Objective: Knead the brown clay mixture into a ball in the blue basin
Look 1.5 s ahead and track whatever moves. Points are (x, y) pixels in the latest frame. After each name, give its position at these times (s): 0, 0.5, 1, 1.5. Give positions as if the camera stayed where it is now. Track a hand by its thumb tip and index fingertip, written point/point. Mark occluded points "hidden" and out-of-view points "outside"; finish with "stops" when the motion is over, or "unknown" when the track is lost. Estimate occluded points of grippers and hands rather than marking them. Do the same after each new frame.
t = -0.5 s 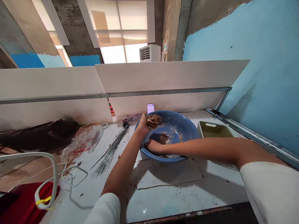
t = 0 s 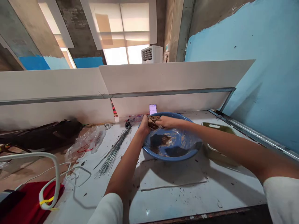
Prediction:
brown clay lump: (154, 122) (160, 124) stops
left hand: (150, 115)/(156, 114) (157, 118)/(161, 118) (157, 119)/(161, 118) unknown
right hand: (153, 126)/(160, 127) (157, 116)/(160, 118) (158, 116)/(162, 118) (158, 118)/(164, 118)

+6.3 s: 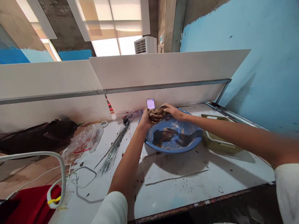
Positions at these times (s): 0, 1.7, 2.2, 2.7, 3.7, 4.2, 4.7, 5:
brown clay lump: (158, 115) (162, 115) (166, 119) (162, 115) (166, 111) (167, 109) (168, 114) (167, 115)
left hand: (152, 109)/(157, 107) (157, 105)/(163, 106) (164, 111)/(166, 111) (157, 108)/(163, 108) (159, 102)/(167, 103) unknown
right hand: (164, 111)/(159, 109) (172, 90)/(166, 95) (168, 96)/(165, 103) (161, 101)/(156, 107) (164, 106)/(161, 106) (160, 102)/(160, 102) (165, 98)/(163, 108) (169, 97)/(163, 103)

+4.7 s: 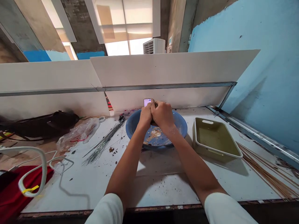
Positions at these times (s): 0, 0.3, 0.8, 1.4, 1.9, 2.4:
brown clay lump: (154, 113) (152, 115) (159, 109) (161, 106) (146, 109) (155, 107)
left hand: (153, 102)/(153, 104) (148, 99)/(151, 105) unknown
right hand: (149, 98)/(150, 107) (153, 97)/(150, 102) (154, 94)/(153, 106) (160, 91)/(159, 99) (145, 99)/(141, 103) (154, 94)/(157, 105)

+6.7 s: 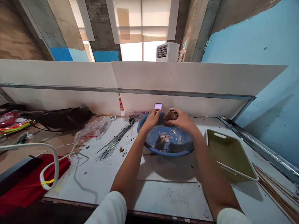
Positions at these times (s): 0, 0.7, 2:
brown clay lump: (171, 116) (165, 126) (164, 146)
right hand: (165, 122)/(166, 112) (166, 124)/(159, 120) (159, 148)/(162, 146)

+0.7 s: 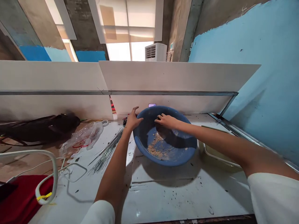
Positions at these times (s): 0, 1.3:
brown clay lump: (162, 126) (163, 147)
right hand: (162, 124)/(155, 121) (158, 149)/(162, 147)

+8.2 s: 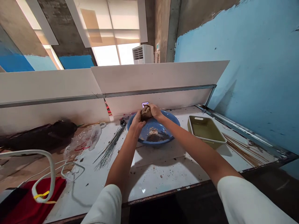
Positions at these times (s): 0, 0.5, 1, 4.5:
brown clay lump: (146, 113) (143, 118) (143, 118) (156, 113)
left hand: (145, 110)/(147, 106) (142, 110)/(144, 108) (142, 114)/(142, 111) (149, 108)/(149, 106)
right hand: (148, 103)/(144, 108) (134, 112)/(139, 115) (141, 110)/(142, 114) (159, 100)/(149, 106)

